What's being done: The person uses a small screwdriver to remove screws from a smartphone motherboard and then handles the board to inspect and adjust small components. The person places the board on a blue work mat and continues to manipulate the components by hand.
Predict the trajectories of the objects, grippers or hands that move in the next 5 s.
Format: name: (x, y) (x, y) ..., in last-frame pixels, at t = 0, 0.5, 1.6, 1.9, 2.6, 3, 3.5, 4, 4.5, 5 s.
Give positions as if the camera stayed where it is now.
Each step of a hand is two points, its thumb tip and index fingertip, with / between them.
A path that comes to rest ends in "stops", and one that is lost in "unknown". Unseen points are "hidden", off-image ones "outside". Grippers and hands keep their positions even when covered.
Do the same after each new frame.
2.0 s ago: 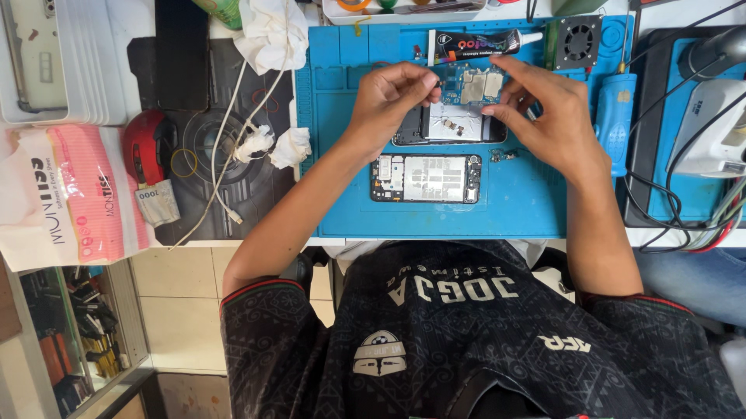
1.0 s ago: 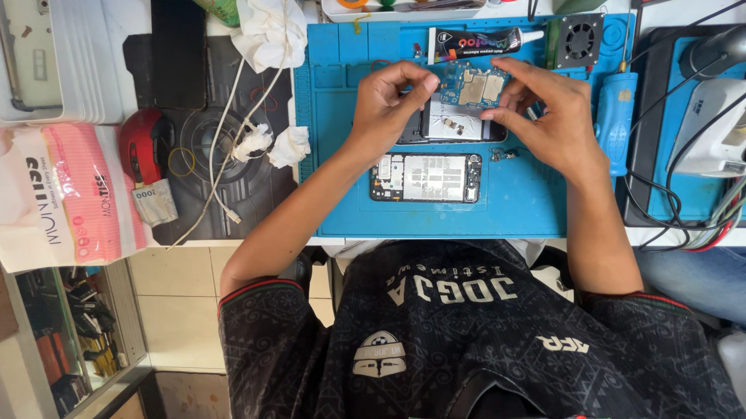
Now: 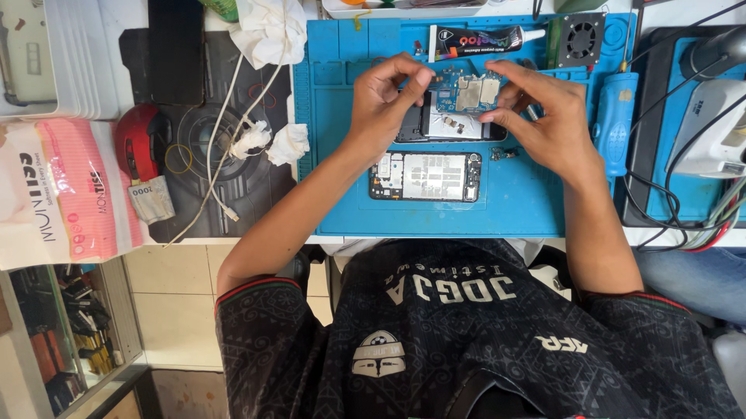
left hand: (427, 77)/(429, 83) (422, 70)/(426, 75) (443, 97)/(450, 100) (443, 96)/(450, 97) (445, 100)/(445, 95) (444, 98)/(442, 96) (450, 105)/(448, 103) (451, 101)/(453, 102) (450, 103)/(450, 97) (451, 114)/(449, 102)
right hand: (483, 117)/(489, 65) (483, 115)/(489, 65) (506, 94)/(513, 100) (493, 101)/(505, 104) (468, 104)/(481, 93) (467, 106)/(461, 94) (469, 113)/(465, 102) (468, 110)/(466, 103) (466, 110)/(466, 99) (460, 116)/(463, 100)

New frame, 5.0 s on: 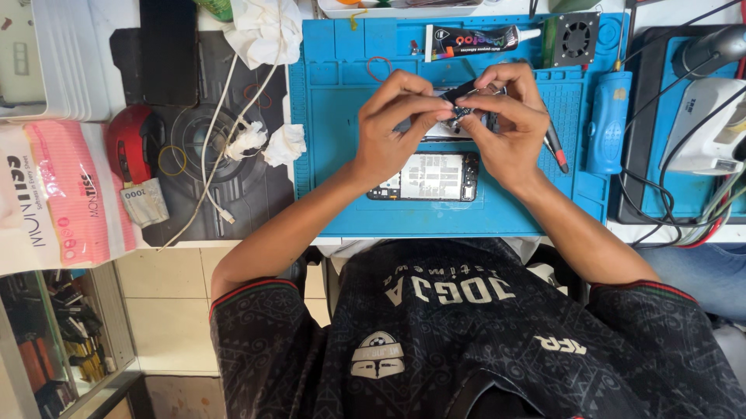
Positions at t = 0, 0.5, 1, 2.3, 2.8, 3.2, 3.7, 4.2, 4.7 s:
blue smartphone motherboard: (469, 94) (466, 98) (466, 98) (468, 100) (467, 105) (466, 109) (467, 114) (473, 115) (465, 104)
left hand: (448, 114)/(446, 102) (450, 120)/(453, 111) (451, 126)/(454, 116) (449, 125)/(457, 118) (448, 129)/(454, 117) (442, 122)/(456, 119) (443, 127)/(454, 124) (450, 131)/(456, 114) (444, 109)/(446, 99)
right hand: (456, 116)/(460, 100) (457, 117)/(463, 112) (457, 117)/(463, 113) (462, 115)/(466, 111) (462, 118)/(467, 112) (468, 115)/(468, 114) (472, 117)/(467, 119) (473, 116)/(491, 92) (470, 113)/(491, 67)

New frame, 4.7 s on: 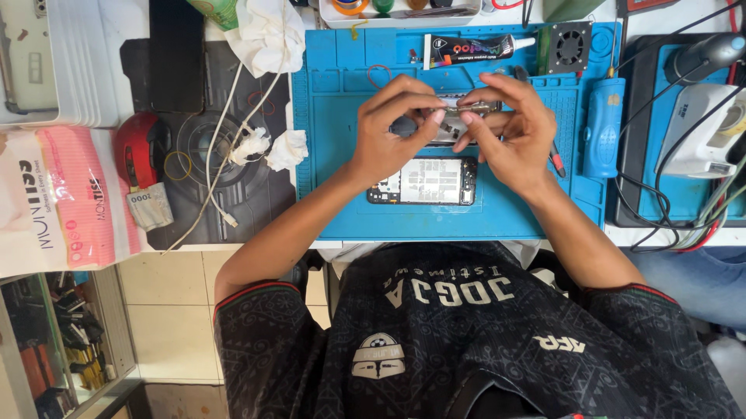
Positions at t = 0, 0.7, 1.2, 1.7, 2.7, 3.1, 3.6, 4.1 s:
blue smartphone motherboard: (462, 109) (460, 102) (419, 78) (423, 81) (417, 78) (412, 77) (428, 54) (445, 63)
left hand: (442, 114)/(444, 104) (453, 120)/(450, 82) (424, 89)/(420, 70) (427, 92)/(425, 72) (422, 85)/(416, 55) (419, 81)/(410, 49) (437, 101)/(441, 61) (440, 110)/(456, 71)
right hand: (467, 117)/(486, 73) (474, 105)/(484, 75) (455, 141)/(462, 120) (457, 147)/(450, 135) (443, 110)/(444, 101) (455, 118)/(452, 106) (465, 147)/(462, 129) (469, 146)/(467, 132)

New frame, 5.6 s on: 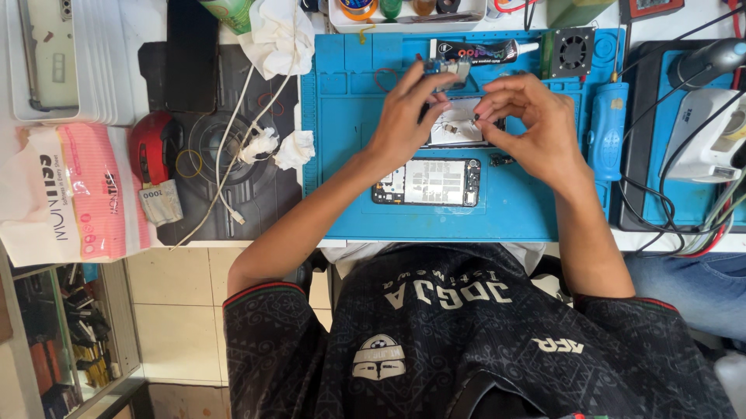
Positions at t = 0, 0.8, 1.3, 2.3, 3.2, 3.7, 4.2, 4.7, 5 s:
blue smartphone motherboard: (445, 71) (444, 75) (442, 77) (438, 77) (428, 72) (430, 76) (443, 101) (451, 109) (446, 104)
tiny black phone component: (477, 118) (462, 110) (461, 108) (459, 107) (456, 112) (466, 116) (482, 103) stops
left hand: (447, 105)/(456, 76) (457, 114)/(453, 77) (455, 113)/(450, 83) (448, 106)/(443, 73) (452, 112)/(440, 73) (436, 97)/(440, 78) (446, 109)/(432, 70) (450, 116)/(445, 100) (451, 110)/(445, 95)
right hand: (480, 125)/(485, 86) (466, 120)/(482, 74) (473, 110)/(473, 87) (465, 117)/(484, 92) (464, 115)/(472, 96) (474, 115)/(471, 96) (487, 104)/(492, 86) stops

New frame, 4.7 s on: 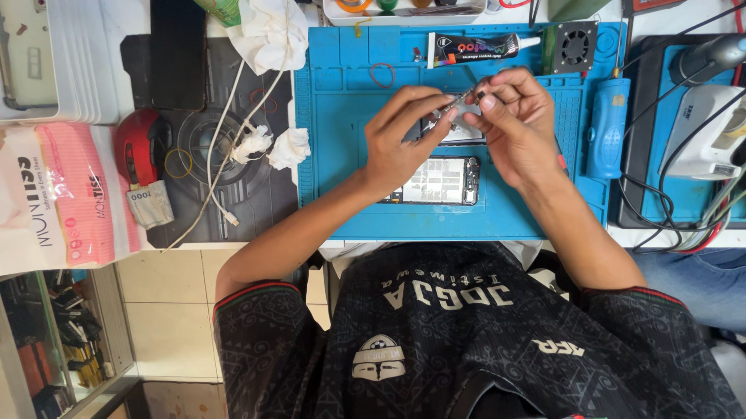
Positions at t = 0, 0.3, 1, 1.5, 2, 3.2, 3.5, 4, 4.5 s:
blue smartphone motherboard: (452, 106) (448, 100) (450, 112) (453, 117) (452, 126) (436, 123) (436, 127) (432, 131) (432, 132)
tiny black phone component: (480, 95) (482, 98) (472, 105) (472, 106) (468, 113) (463, 116) stops
left hand: (452, 114)/(446, 97) (453, 107)/(447, 91) (441, 123)/(464, 100) (432, 131)/(465, 101) (444, 124)/(459, 102) (455, 130)/(447, 117) stops
right hand: (485, 101)/(493, 85) (485, 101)/(495, 86) (478, 109)/(488, 95) (478, 112)/(488, 98) (473, 116)/(484, 105) (466, 124)/(471, 109) (467, 124)/(471, 113) stops

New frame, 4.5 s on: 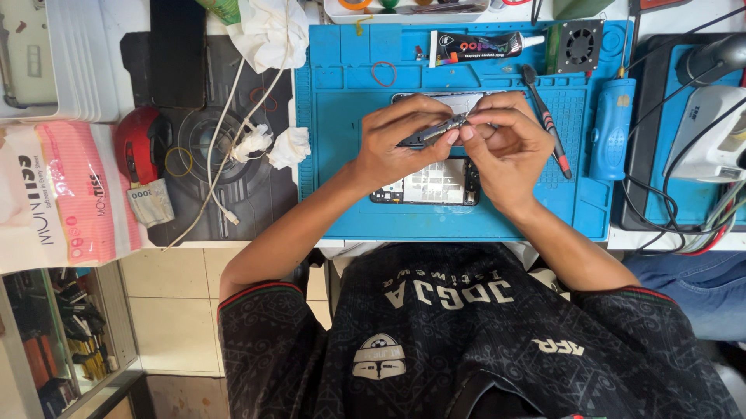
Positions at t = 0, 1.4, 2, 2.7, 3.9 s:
blue smartphone motherboard: (432, 132) (429, 126) (431, 131) (429, 128) (435, 112)
tiny black phone component: (462, 119) (459, 118) (460, 122) (457, 120) (456, 105)
right hand: (465, 127)/(471, 117) (464, 128)/(468, 117) (464, 129)/(470, 118) (459, 132)/(465, 119) (455, 129)/(464, 103)

